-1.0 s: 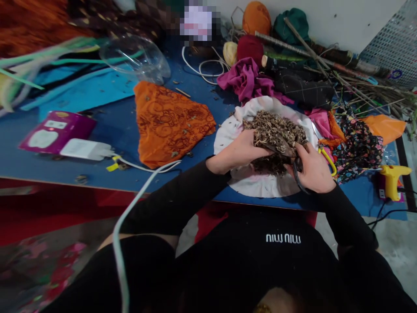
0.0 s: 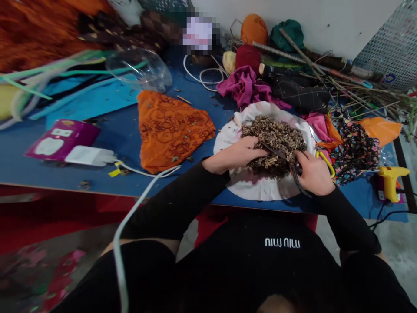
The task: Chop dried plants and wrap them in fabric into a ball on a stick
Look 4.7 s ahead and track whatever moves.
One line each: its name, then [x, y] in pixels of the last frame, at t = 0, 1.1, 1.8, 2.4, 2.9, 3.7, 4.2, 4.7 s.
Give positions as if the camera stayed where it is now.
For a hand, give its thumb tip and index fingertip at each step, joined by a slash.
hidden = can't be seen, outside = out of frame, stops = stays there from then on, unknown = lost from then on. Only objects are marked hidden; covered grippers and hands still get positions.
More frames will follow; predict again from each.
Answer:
left hand: [272, 152]/[272, 152] [269, 154]/[271, 154] [273, 159]/[273, 160] [271, 153]/[271, 152] [266, 147]/[270, 144] [270, 158]/[274, 160] [271, 158]/[274, 158] [267, 156]/[263, 154]
right hand: [293, 166]/[292, 154] [294, 165]/[291, 153] [290, 164]/[289, 152] [286, 162]/[290, 146] [282, 163]/[290, 145] [287, 166]/[287, 149] [286, 165]/[287, 149] [288, 162]/[289, 150]

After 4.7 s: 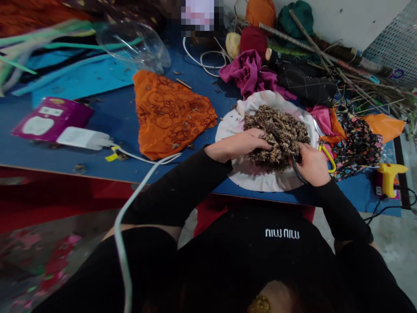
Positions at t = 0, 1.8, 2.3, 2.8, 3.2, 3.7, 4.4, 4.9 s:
left hand: [270, 147]/[266, 145] [280, 148]/[278, 149] [279, 150]/[275, 151] [276, 149]/[269, 151] [278, 138]/[277, 134] [267, 131]/[269, 128] [277, 134]/[277, 134] [274, 138]/[276, 140]

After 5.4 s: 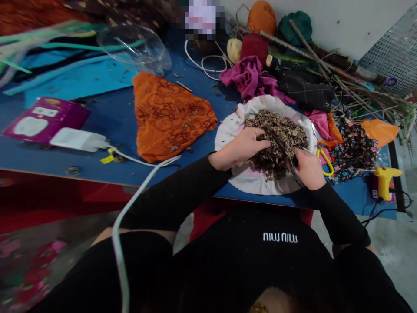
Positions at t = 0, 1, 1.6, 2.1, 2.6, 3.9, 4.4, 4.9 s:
left hand: [271, 145]/[270, 146] [276, 145]/[273, 134] [278, 139]/[276, 139] [271, 133]/[268, 131] [274, 136]/[273, 134] unknown
right hand: [288, 158]/[288, 151] [287, 160]/[291, 148] [286, 157]/[292, 145] [285, 156]/[292, 145] [280, 158]/[293, 143] [279, 161]/[291, 146] stops

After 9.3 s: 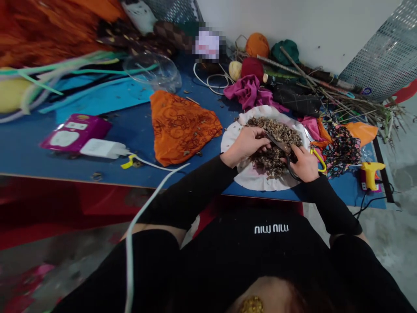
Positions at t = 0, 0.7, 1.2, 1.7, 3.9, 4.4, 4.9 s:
black-handled metal scissors: [286, 151] [288, 151] [292, 166] [309, 158] hidden [323, 98] [331, 119]
left hand: [269, 142]/[269, 143] [270, 147]/[272, 147] [286, 169]/[289, 146] [282, 171]/[281, 138] [317, 218]/[317, 217] [285, 155]/[289, 158] [256, 49]/[242, 73]
right hand: [284, 155]/[290, 145] [283, 155]/[291, 144] [287, 161]/[300, 135] [303, 165]/[319, 142] unknown

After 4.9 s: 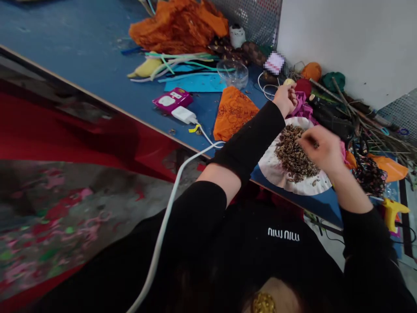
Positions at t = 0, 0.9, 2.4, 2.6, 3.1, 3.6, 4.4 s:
left hand: [313, 77]/[294, 91] [310, 84]/[308, 95] [280, 124]/[279, 122] [280, 123]/[278, 123] [293, 150]/[291, 151] [290, 143]/[289, 145] [298, 150]/[301, 151]
right hand: [298, 139]/[301, 141] [240, 197]/[240, 197] [302, 149]/[313, 133] [287, 150]/[294, 135] [300, 151]/[297, 144] [300, 151]/[297, 143] [305, 148]/[301, 149]

